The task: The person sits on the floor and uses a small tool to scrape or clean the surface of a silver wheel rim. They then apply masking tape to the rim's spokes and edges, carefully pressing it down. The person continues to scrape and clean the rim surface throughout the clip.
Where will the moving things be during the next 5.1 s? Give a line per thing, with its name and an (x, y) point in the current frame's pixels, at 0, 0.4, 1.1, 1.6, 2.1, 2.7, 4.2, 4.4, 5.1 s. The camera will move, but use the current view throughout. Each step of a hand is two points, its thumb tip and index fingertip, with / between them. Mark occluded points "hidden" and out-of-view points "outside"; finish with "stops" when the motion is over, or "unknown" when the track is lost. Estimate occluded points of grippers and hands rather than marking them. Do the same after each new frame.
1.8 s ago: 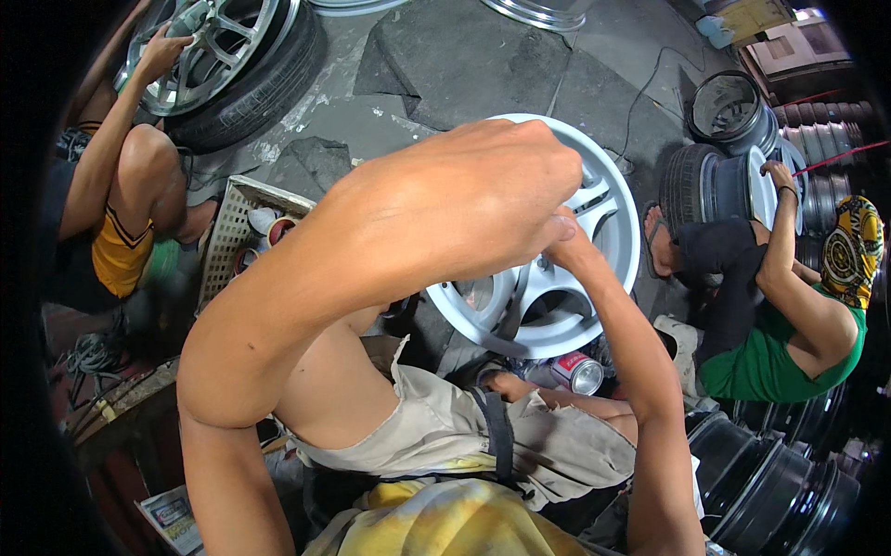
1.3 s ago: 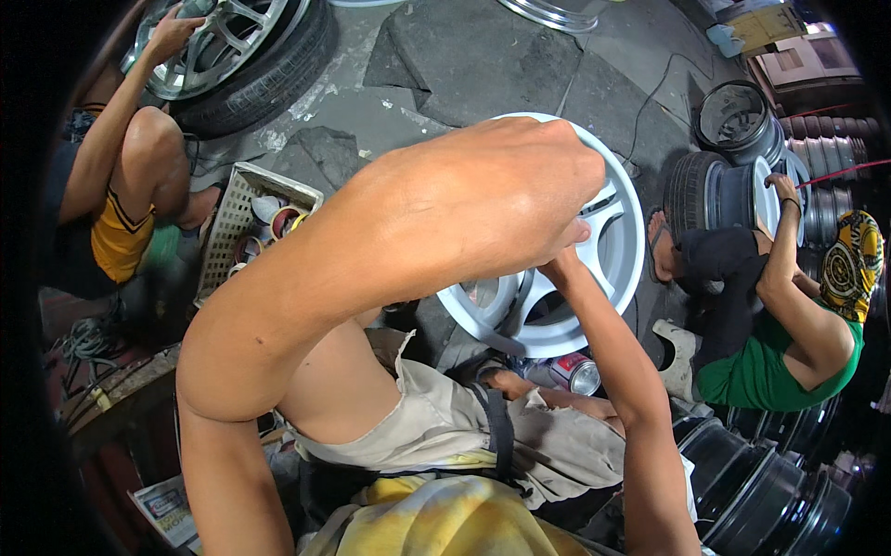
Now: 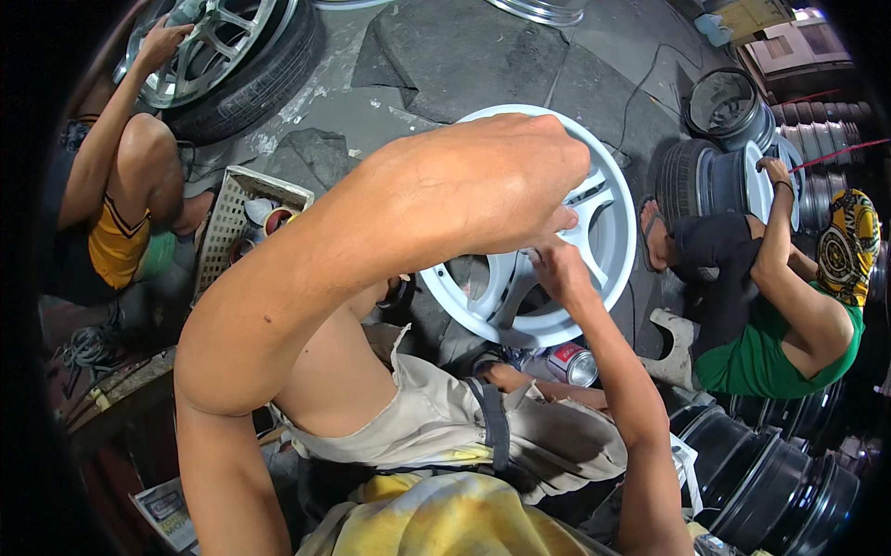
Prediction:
pale silver five-spoke wheel rim: (526, 227) (527, 224) (537, 228) (536, 229) (537, 228) (549, 224) (575, 225) (573, 224) (556, 218)
small dark piece of sandpaper: hidden hidden hidden (579, 236) (566, 252) (560, 237) (571, 209) (559, 202) hidden
left hand: (587, 230)/(571, 193) (579, 224)/(564, 191) (557, 227)/(541, 197) (555, 223)/(537, 197) (556, 222)/(537, 200) (554, 221)/(540, 193) (565, 230)/(547, 204) (570, 228)/(554, 201) (566, 224)/(551, 194)
right hand: (541, 254)/(542, 251) (527, 254)/(530, 255) (527, 254)/(526, 253) (575, 241)/(572, 240) (584, 248)/(583, 247) (562, 242)/(563, 245) (577, 211)/(579, 210) (563, 204)/(566, 206) (535, 188)/(533, 186)

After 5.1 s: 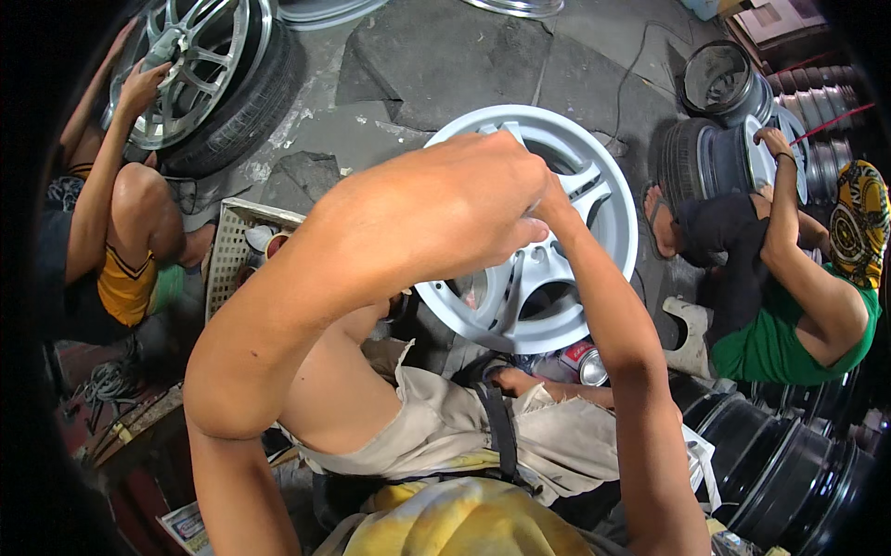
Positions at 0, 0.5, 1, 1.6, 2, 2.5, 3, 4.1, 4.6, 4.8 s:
pale silver five-spoke wheel rim: (525, 228) (498, 234) (496, 245) (507, 243) (511, 240) (508, 236) (494, 237) (513, 250) (534, 239) (512, 220)
small dark piece of sandpaper: hidden hidden hidden (566, 239) (553, 238) (559, 207) hidden (523, 251) (600, 303) hidden
left hand: (535, 235)/(519, 203) (549, 245)/(536, 205) (545, 239)/(528, 200) (528, 224)/(513, 198) (524, 223)/(506, 199) (524, 223)/(504, 197) (546, 235)/(526, 200) (531, 212)/(510, 191) (472, 272)/(459, 250) (431, 319)/(420, 296)
right hand: (523, 186)/(521, 184) (490, 217)/(492, 216) (532, 245)/(536, 241) (579, 233)/(582, 232) (564, 231)/(566, 232) (560, 198)/(564, 200) (529, 187)/(530, 185) (537, 249)/(533, 250) (613, 301)/(619, 299) (587, 306)/(593, 294)

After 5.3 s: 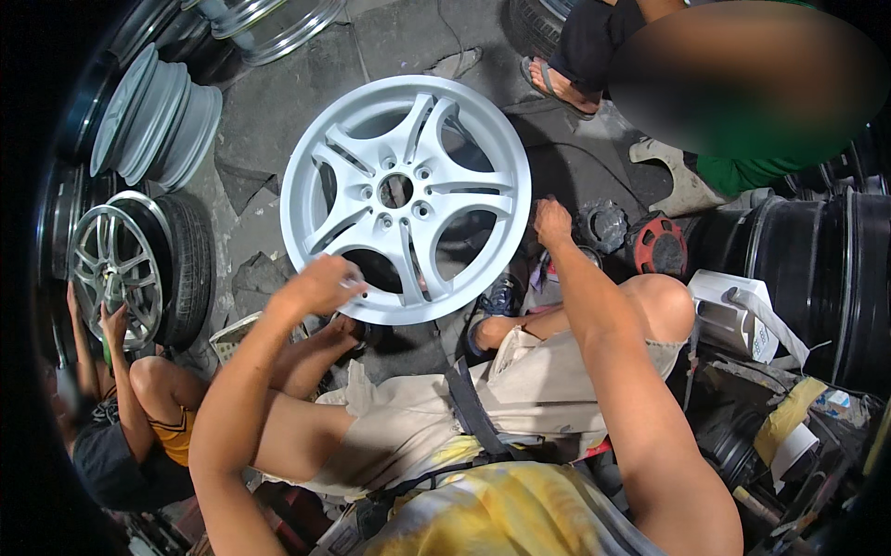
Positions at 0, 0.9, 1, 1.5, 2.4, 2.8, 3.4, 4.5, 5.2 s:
pale silver five-spoke wheel rim: (404, 197) (387, 141) (390, 130) (386, 136) (399, 177) (342, 216) (274, 254) (288, 202) (283, 211)
small dark piece of sandpaper: hidden (506, 221) (509, 228) (457, 234) hidden hidden hidden hidden hidden
small purple abrasive pad: hidden hidden hidden (537, 244) (505, 193) (454, 269) (377, 268) (355, 242) (334, 245)
left hand: (359, 288)/(348, 279) (279, 157)/(275, 155) (314, 167)/(310, 154) (338, 253)/(340, 230) (425, 282)/(427, 274) (332, 181)/(329, 167) (245, 242)/(247, 233) (234, 259)/(231, 245) (238, 248)/(235, 236)
right hand: (535, 216)/(537, 213) (503, 227)/(505, 221) (504, 233)/(505, 224) (450, 241)/(465, 220) (515, 205)/(509, 198) (463, 280)/(455, 272) (379, 268)/(381, 264) (358, 252)/(350, 251) (346, 249)/(342, 247)

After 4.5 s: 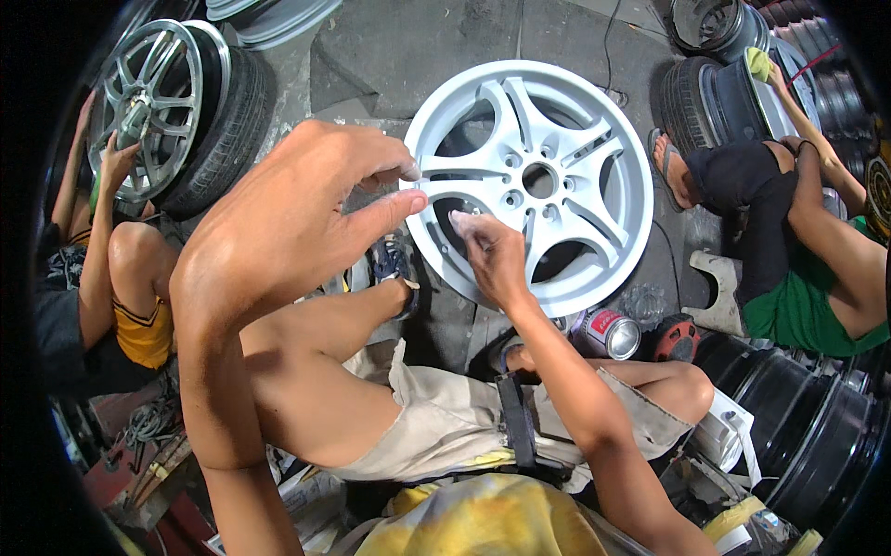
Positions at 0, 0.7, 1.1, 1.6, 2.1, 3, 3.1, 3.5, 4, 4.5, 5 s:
pale silver five-spoke wheel rim: (532, 186) (519, 190) (526, 198) (522, 199) (521, 207) (506, 210) (512, 214) (520, 201) (533, 186) (525, 200) (511, 206)
small purple abrasive pad: (461, 221) (434, 210) (437, 208) (436, 213) (436, 232) (485, 283) (457, 242) (571, 298) (569, 272) (593, 268) (573, 281)
left hand: (406, 200)/(396, 173) (418, 189)/(405, 164) (416, 188)/(404, 167) (418, 186)/(403, 165) (422, 180)/(407, 160) (405, 180)/(388, 169) (425, 172)/(405, 159) (459, 256)/(444, 238) (432, 257)/(438, 238) (464, 247)/(462, 228) (422, 177)/(406, 164)
right hand: (459, 233)/(451, 227) (443, 220)/(440, 216) (440, 225)/(437, 224) (446, 219)/(441, 214) (444, 240)/(435, 231) (478, 275)/(468, 270) (458, 245)/(451, 242) (580, 307)/(569, 295) (576, 282)/(563, 276) (598, 281)/(589, 278) (579, 291)/(575, 290)

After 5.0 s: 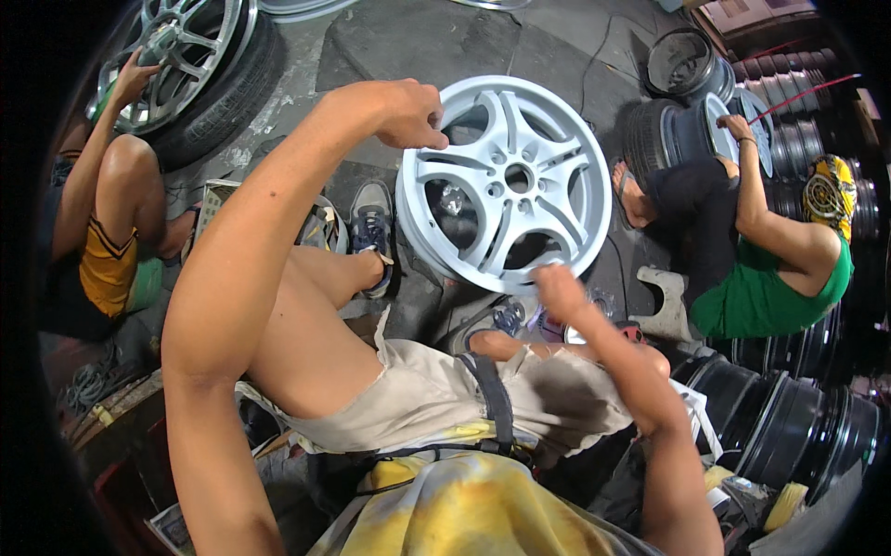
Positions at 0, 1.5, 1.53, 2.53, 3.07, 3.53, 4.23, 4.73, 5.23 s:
small purple abrasive pad: (536, 275) (435, 130) (436, 130) (584, 244) (583, 250) (587, 241) (582, 231) (579, 223) (557, 230)
left hand: (442, 145)/(424, 136) (430, 119)/(413, 112) (432, 120)/(415, 114) (452, 126)/(435, 118) (443, 124)/(426, 117) (442, 127)/(424, 121) (456, 131)/(436, 118) (406, 175)/(377, 166) (406, 158)/(393, 152)
right hand: (542, 282)/(539, 282) (436, 138)/(443, 137) (440, 128)/(447, 129) (587, 260)/(588, 256) (592, 255)/(591, 256) (595, 250)/(592, 250) (558, 275)/(556, 273) (582, 219)/(577, 211) (555, 230)/(553, 236)

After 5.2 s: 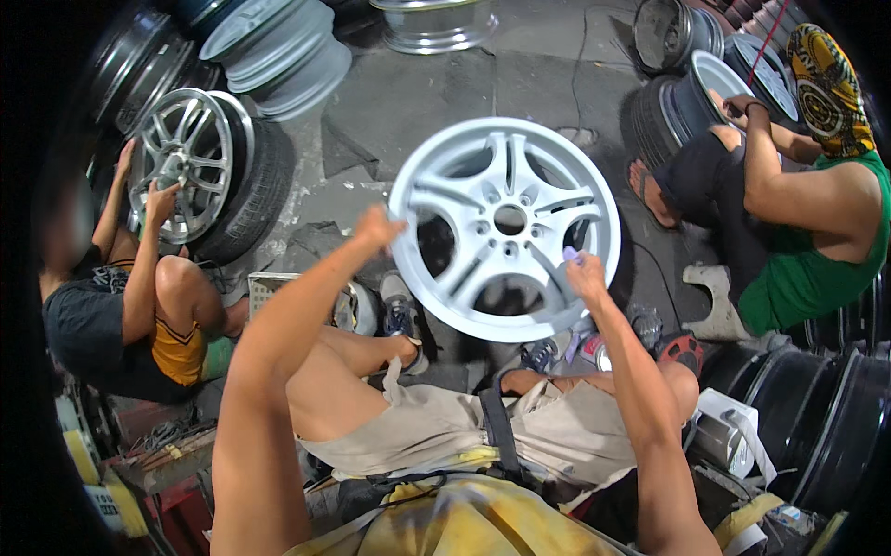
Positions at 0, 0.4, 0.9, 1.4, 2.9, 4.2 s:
pale silver five-spoke wheel rim: (505, 227) (502, 237) (508, 231) (448, 259) (458, 254) (500, 235)
small purple abrasive pad: (571, 256) (525, 329) (550, 314) (515, 307) (586, 308) (563, 313)
left hand: (405, 227)/(394, 224) (483, 229)/(483, 225) (443, 313)/(449, 305) (415, 228)/(408, 211) (401, 215)/(396, 201) (418, 312)/(429, 283)
right hand: (567, 257)/(570, 263) (539, 330)/(530, 328) (559, 315)/(545, 314) (516, 313)/(514, 309) (595, 320)/(585, 311) (573, 319)/(573, 321)

